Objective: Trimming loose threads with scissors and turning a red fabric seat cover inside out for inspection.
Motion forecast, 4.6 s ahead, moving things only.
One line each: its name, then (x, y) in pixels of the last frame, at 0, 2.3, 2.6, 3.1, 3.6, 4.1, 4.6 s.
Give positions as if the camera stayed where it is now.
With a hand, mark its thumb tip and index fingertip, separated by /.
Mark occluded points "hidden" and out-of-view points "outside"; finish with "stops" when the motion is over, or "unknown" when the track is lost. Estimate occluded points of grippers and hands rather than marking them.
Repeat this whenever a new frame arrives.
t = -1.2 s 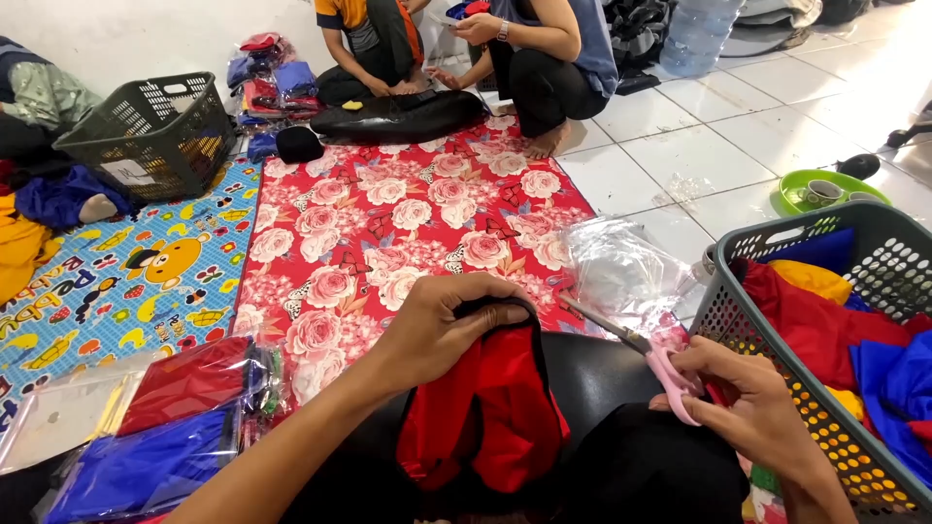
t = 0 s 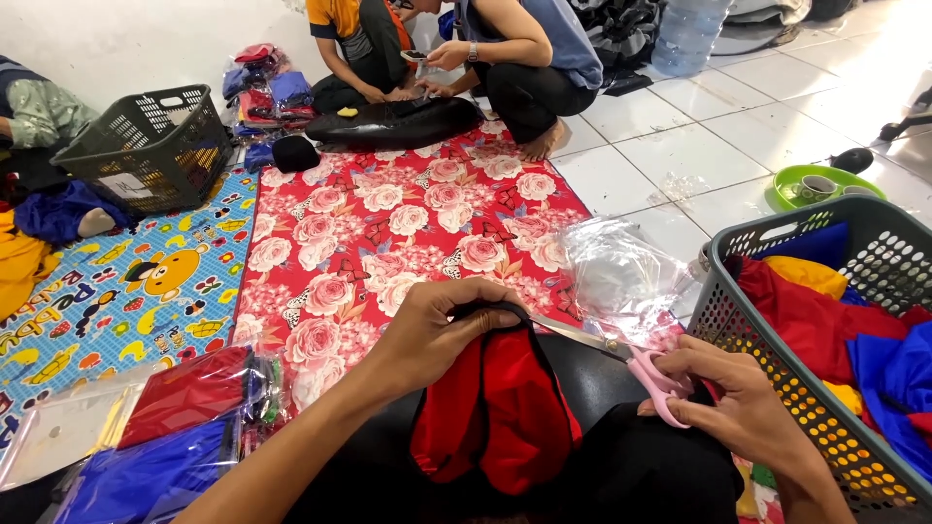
red fabric seat cover with black trim: (495, 400) (433, 390) (446, 375) (522, 374) (518, 381) (512, 376) (510, 380)
left hand: (498, 320)/(518, 304) (468, 290)/(465, 280) (486, 284)/(480, 280) (499, 299)/(506, 284) (500, 298)/(510, 300) (480, 282)/(480, 321) (484, 326)/(492, 301)
right hand: (664, 413)/(656, 381) (791, 364)/(785, 355) (542, 322)/(543, 276) (525, 300)/(515, 285) (514, 313)/(515, 316) (532, 302)/(523, 317) (528, 304)/(533, 295)

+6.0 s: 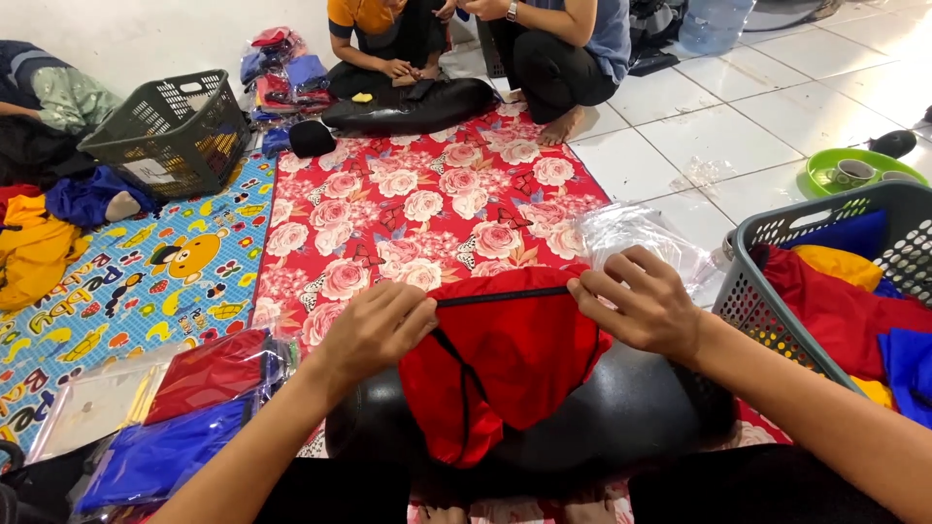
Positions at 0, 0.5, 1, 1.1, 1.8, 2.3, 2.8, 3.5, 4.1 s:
red fabric seat cover with black trim: (498, 354) (496, 359) (494, 371) (492, 371) (499, 377) (492, 375) (491, 359) (495, 378) (492, 379)
left hand: (435, 306)/(427, 311) (441, 298)/(447, 289) (424, 301)/(432, 313) (426, 302)/(433, 314) (484, 344)/(463, 317) (482, 304)/(471, 307) (433, 292)/(422, 303) (433, 313)/(441, 319) (449, 324)/(452, 323)
right hand: (575, 283)/(578, 291) (561, 274)/(555, 269) (557, 286)/(551, 304) (558, 287)/(550, 302) (534, 288)/(544, 292) (540, 296)/(550, 299) (578, 279)/(578, 279) (546, 293)/(542, 311) (543, 300)/(537, 314)

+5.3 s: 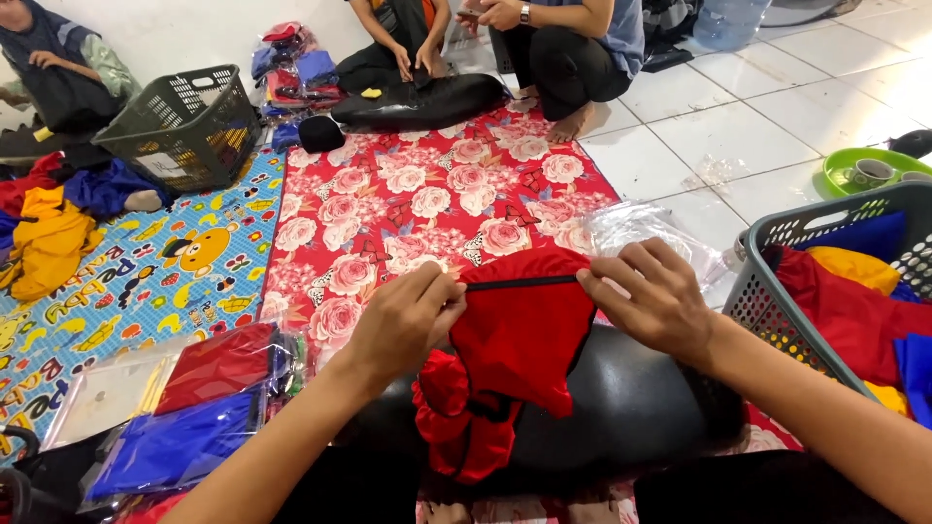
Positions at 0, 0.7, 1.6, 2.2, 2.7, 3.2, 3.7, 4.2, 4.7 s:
red fabric seat cover with black trim: (502, 352) (492, 370) (494, 370) (489, 371) (513, 385) (506, 405) (512, 418) (514, 424) (520, 392)
left hand: (465, 293)/(451, 300) (456, 297)/(462, 295) (486, 318)/(478, 291) (461, 284)/(447, 302) (440, 294)/(438, 298) (433, 311)/(437, 320) (461, 342)/(457, 329) (516, 344)/(507, 313) (459, 309)/(451, 320)
right hand: (588, 271)/(587, 276) (556, 283)/(550, 292) (548, 278)/(558, 290) (565, 285)/(567, 287) (588, 277)/(585, 283) (565, 303)/(558, 313) (554, 327)/(550, 316) (536, 321)/(555, 336) (586, 302)/(581, 305)

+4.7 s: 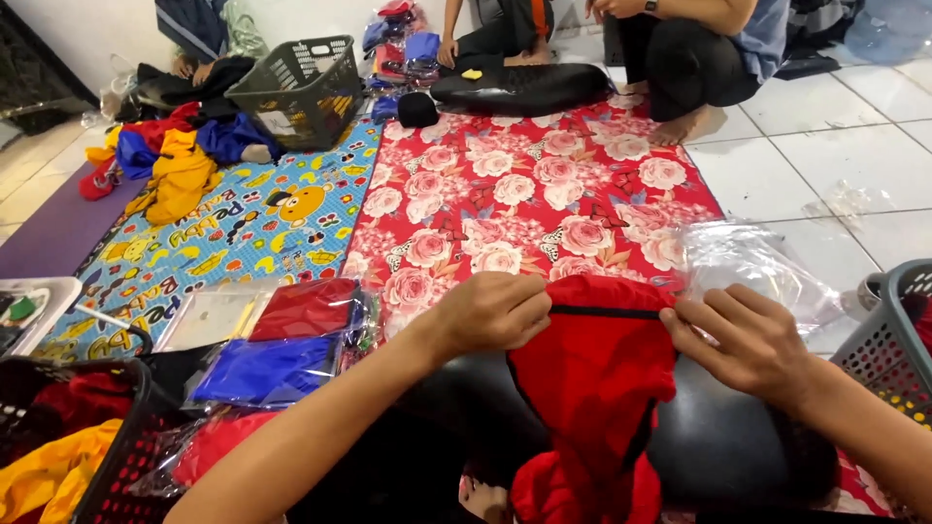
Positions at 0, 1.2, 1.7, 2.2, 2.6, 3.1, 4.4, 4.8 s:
red fabric seat cover with black trim: (591, 396) (604, 414) (608, 421) (625, 420) (627, 430) (666, 388) (606, 408) (597, 406)
left hand: (542, 301)/(534, 310) (542, 310)/(543, 320) (541, 317)/(541, 327) (570, 347)/(575, 308) (592, 316)/(585, 317) (562, 318)/(550, 322) (532, 318)/(531, 331) (498, 305)/(494, 319)
right hand: (677, 318)/(671, 321) (646, 319)/(638, 339) (646, 322)/(642, 340) (643, 309)/(653, 320) (640, 319)/(649, 326) (679, 312)/(689, 333) (645, 335)/(634, 348) (655, 340)/(644, 350)

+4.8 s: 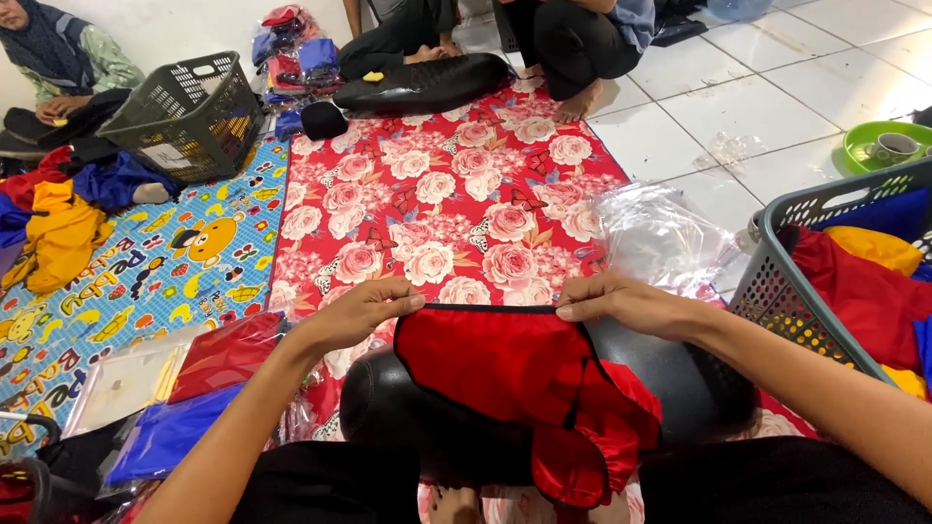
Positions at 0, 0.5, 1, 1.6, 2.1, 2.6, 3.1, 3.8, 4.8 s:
red fabric seat cover with black trim: (527, 386) (523, 379) (547, 387) (505, 373) (531, 324) (536, 337) (518, 360) (517, 361) (536, 380)
left hand: (417, 307)/(416, 321) (443, 299)/(443, 286) (494, 300)/(482, 297) (466, 291)/(456, 294) (426, 302)/(417, 313) (429, 302)/(442, 293) (421, 316)/(441, 318) (434, 301)/(444, 300) (500, 311)/(490, 318)
right hand: (568, 311)/(560, 322) (537, 301)/(538, 296) (520, 308)/(526, 307) (543, 308)/(556, 302) (575, 293)/(593, 310) (567, 290)/(570, 287) (564, 288)/(567, 308) (570, 306)/(539, 310) (540, 305)/(556, 316)

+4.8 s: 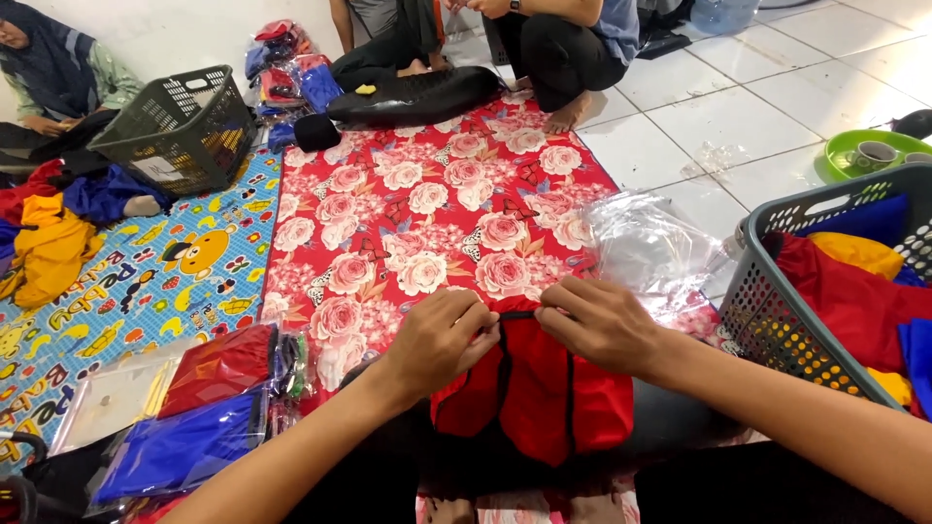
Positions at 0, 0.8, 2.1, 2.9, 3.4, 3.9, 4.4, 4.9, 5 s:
red fabric seat cover with black trim: (533, 386) (513, 348) (524, 371) (529, 387) (518, 384) (514, 371) (508, 368) (505, 388) (505, 388)
left hand: (496, 317)/(486, 324) (447, 304)/(431, 316) (449, 306)/(459, 317) (513, 360)/(493, 333) (492, 316)/(486, 317) (452, 302)/(448, 303) (450, 292)/(454, 284) (453, 312)/(456, 320) (453, 314)/(453, 325)
right hand: (536, 311)/(552, 322) (570, 282)/(585, 291) (569, 297)/(580, 312) (542, 306)/(559, 310) (555, 299)/(570, 309) (570, 283)/(584, 296) (574, 276)/(587, 286) (559, 301)/(566, 316) (560, 300)/(570, 320)

